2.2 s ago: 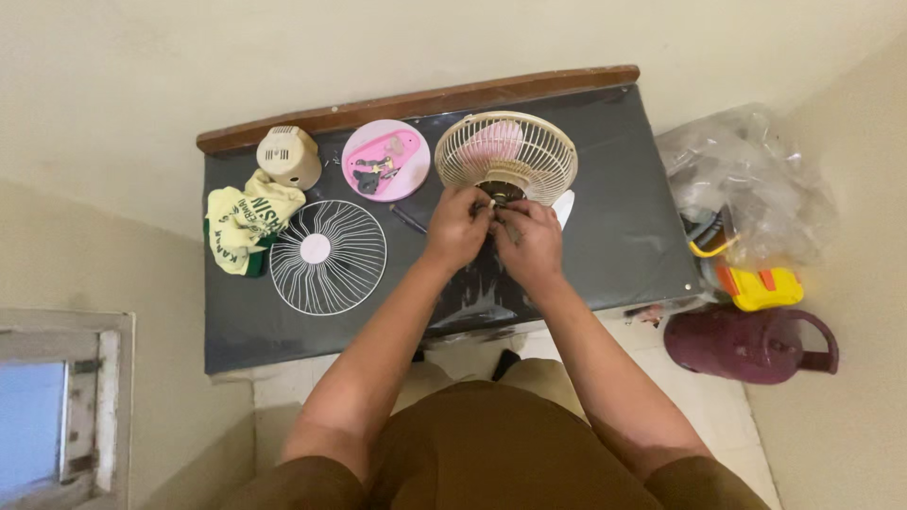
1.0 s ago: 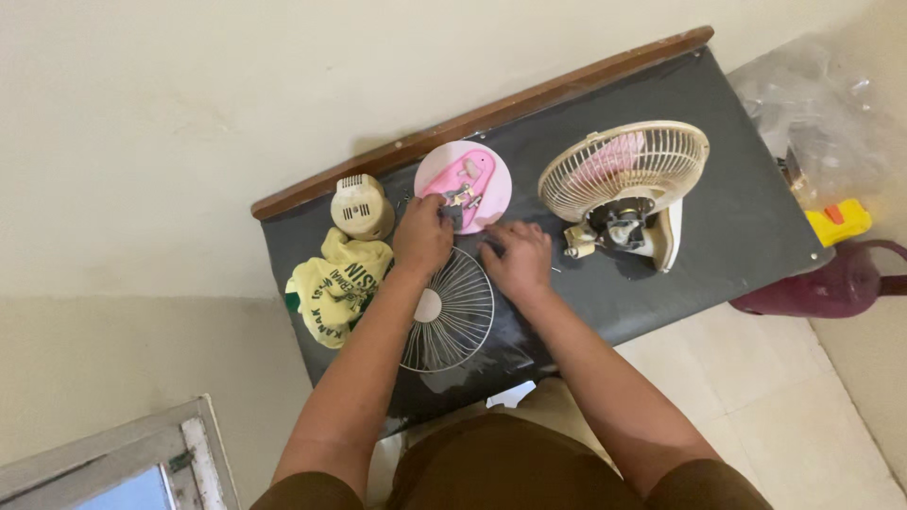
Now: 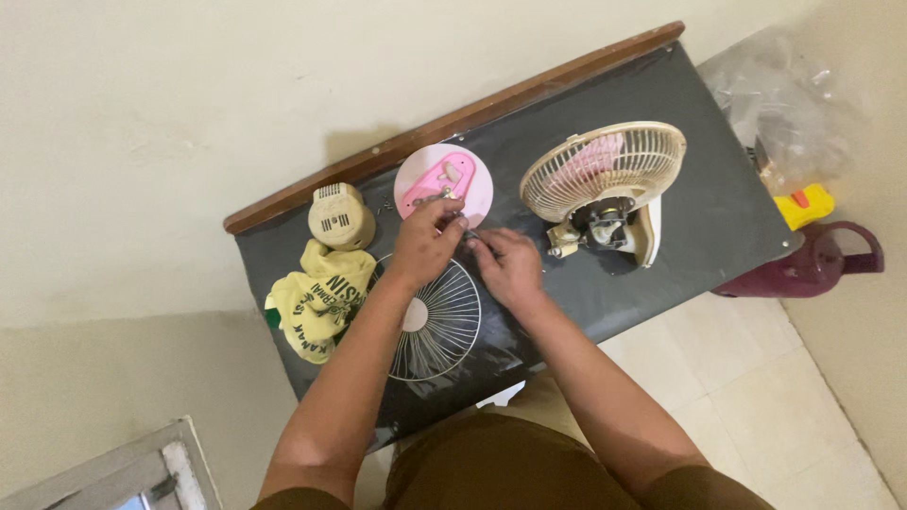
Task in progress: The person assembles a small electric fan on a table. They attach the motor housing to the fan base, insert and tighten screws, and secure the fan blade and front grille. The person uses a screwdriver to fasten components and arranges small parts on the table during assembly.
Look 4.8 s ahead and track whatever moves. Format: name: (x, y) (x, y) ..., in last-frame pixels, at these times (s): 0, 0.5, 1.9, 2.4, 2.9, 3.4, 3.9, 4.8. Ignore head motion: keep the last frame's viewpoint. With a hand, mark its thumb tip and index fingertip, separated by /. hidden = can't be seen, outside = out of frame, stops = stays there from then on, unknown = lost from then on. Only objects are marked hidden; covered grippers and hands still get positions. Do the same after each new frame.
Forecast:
gray gearbox cover: (507, 230) (594, 238) (623, 233) (624, 240) (618, 239) (612, 240) (603, 238) (603, 234)
left hand: (463, 222)/(460, 203) (590, 259)/(586, 223) (630, 251)/(636, 211) (632, 258)/(632, 224) (629, 257)/(620, 229) (616, 253)/(605, 230) (618, 251)/(597, 222) (623, 252)/(592, 225)
right hand: (472, 242)/(475, 235) (617, 245)/(601, 249) (643, 256)/(652, 232) (632, 263)/(638, 237) (639, 253)/(639, 232) (641, 252)/(637, 234) (629, 239)/(614, 243) (628, 235)/(616, 244)

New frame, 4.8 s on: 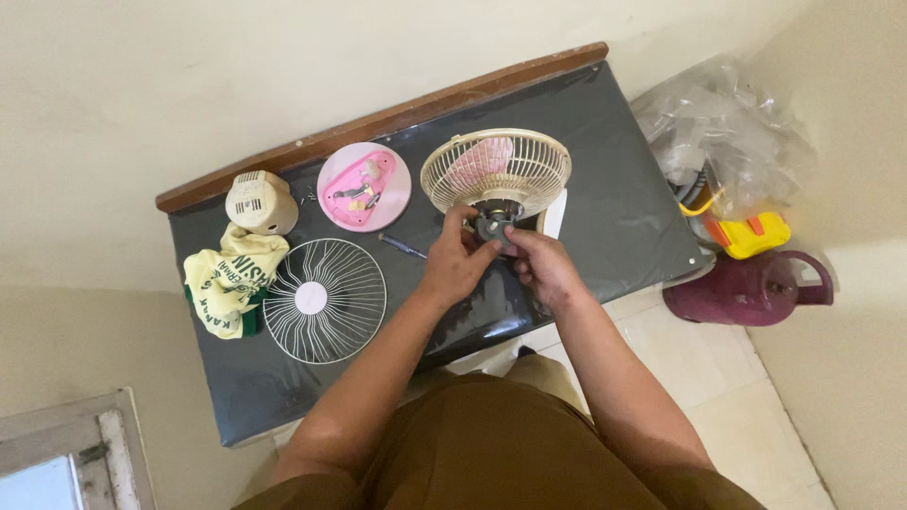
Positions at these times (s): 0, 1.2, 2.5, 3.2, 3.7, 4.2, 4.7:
right hand: (512, 229)/(504, 239) (508, 231)/(499, 238) (527, 216)/(500, 237) (514, 225)/(504, 240) (519, 223)/(504, 240) (509, 227)/(495, 238) (516, 226)/(501, 240)

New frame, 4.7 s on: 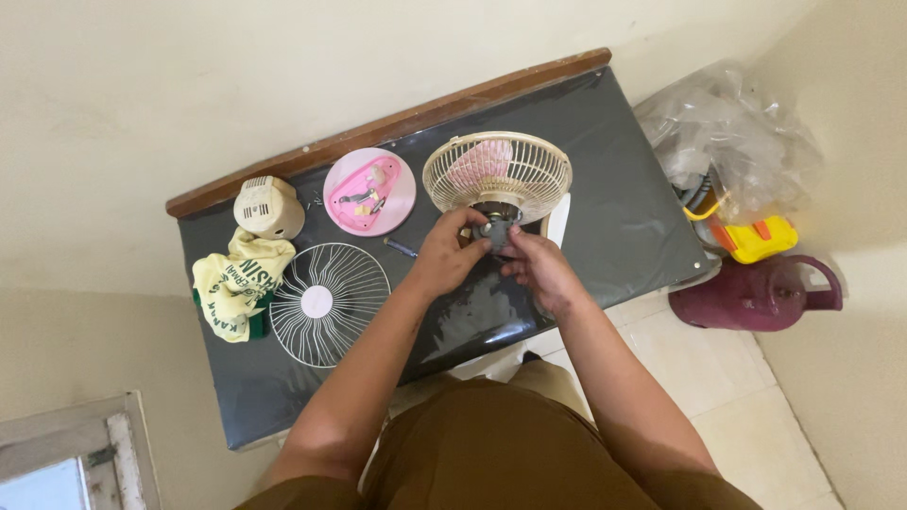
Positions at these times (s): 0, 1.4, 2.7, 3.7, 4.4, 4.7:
small metal screw: hidden hidden hidden hidden (360, 199) (395, 217)
left hand: (486, 244)/(481, 222) (481, 244)/(476, 223) (409, 240)/(398, 223) (316, 174)/(317, 179) (354, 202)/(356, 199) (383, 223)/(381, 215)
right hand: (516, 228)/(501, 243) (501, 238)/(497, 245) (451, 274)/(455, 287) (322, 199)/(325, 182) (366, 207)/(367, 197) (409, 228)/(404, 216)

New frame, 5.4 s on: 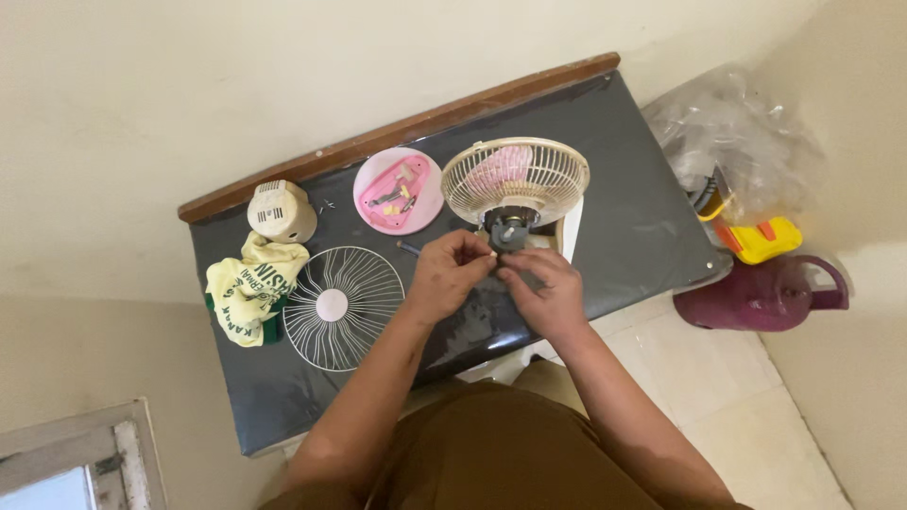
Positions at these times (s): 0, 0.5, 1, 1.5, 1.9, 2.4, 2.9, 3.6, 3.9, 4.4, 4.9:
small metal screw: hidden hidden hidden hidden hidden hidden hidden (392, 225) (427, 247) (348, 224) hidden
left hand: (493, 259)/(490, 254) (502, 236)/(503, 229) (441, 238)/(441, 230) (344, 224)/(342, 223) (329, 208)/(329, 194) (337, 202)/(332, 198) (351, 196)/(349, 193) (402, 239)/(400, 234) (434, 256)/(432, 244) (360, 238)/(354, 237) (331, 212)/(317, 201)
right hand: (511, 273)/(513, 261) (537, 244)/(517, 247) (539, 247)/(503, 258) (506, 262)/(471, 277) (381, 238)/(385, 234) (374, 231)/(374, 225) (376, 223)/(374, 211) (410, 234)/(407, 225) (447, 254)/(439, 250) (385, 263)/(386, 251) (347, 214)/(346, 205)

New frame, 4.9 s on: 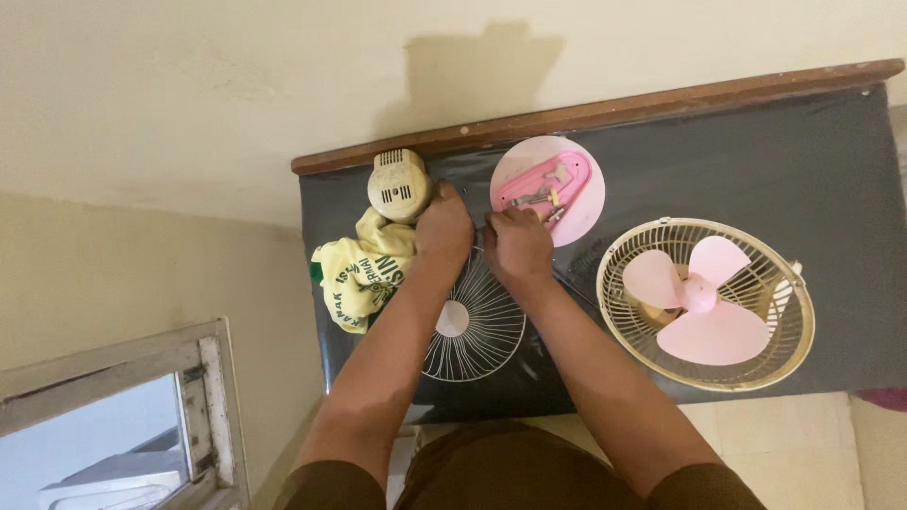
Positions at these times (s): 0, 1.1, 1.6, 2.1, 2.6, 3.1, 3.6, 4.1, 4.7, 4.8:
small cream fan with pink blades: (704, 303) (704, 303) (704, 303) (704, 303) (704, 303) (704, 303) (704, 303) (702, 333) (679, 296) (671, 284)
small metal screw: hidden (583, 293) hidden hidden hidden hidden (473, 233) stops
small metal screw: hidden hidden hidden hidden hidden hidden (613, 313) (614, 273) (616, 225) (617, 231)
left hand: (458, 210)/(444, 192) (577, 304)/(573, 290) (478, 230)/(473, 226) (491, 213)/(485, 207) (499, 198)/(498, 189) (511, 195)/(508, 192) (602, 309)/(605, 304) (709, 418)/(715, 410) (643, 254)/(638, 249) (616, 223)/(613, 219)
right hand: (488, 230)/(488, 219) (587, 303)/(587, 292) (509, 266)/(522, 235) (522, 237)/(529, 230) (543, 226)/(550, 229) (531, 234)/(545, 222) (622, 332)/(630, 319) (748, 372)/(773, 351) (663, 341)/(748, 273) (662, 323)/(750, 254)

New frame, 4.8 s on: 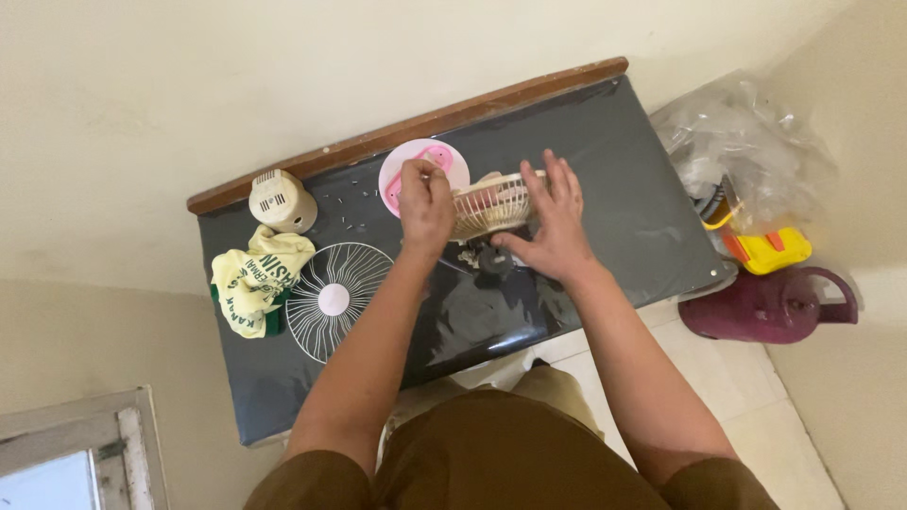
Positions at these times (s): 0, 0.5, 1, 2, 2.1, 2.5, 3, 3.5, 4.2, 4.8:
small cream fan with pink blades: (495, 213) (482, 194) (472, 190) stops
gray gearbox cover: (495, 259) (487, 237) stops
small metal screw: (430, 174) (450, 199) (467, 220) (471, 224) (472, 224) (474, 226) (476, 227) (476, 227) (471, 227) (466, 227)
left hand: (436, 174)/(434, 172) (402, 169)/(402, 168) (463, 229)/(465, 227) (464, 227)/(465, 218) (465, 227)/(467, 220) (470, 229)/(463, 222) stops
right hand: (495, 243)/(525, 165) (493, 207)/(502, 141) (486, 202)/(496, 136) (485, 203)/(493, 138) stops

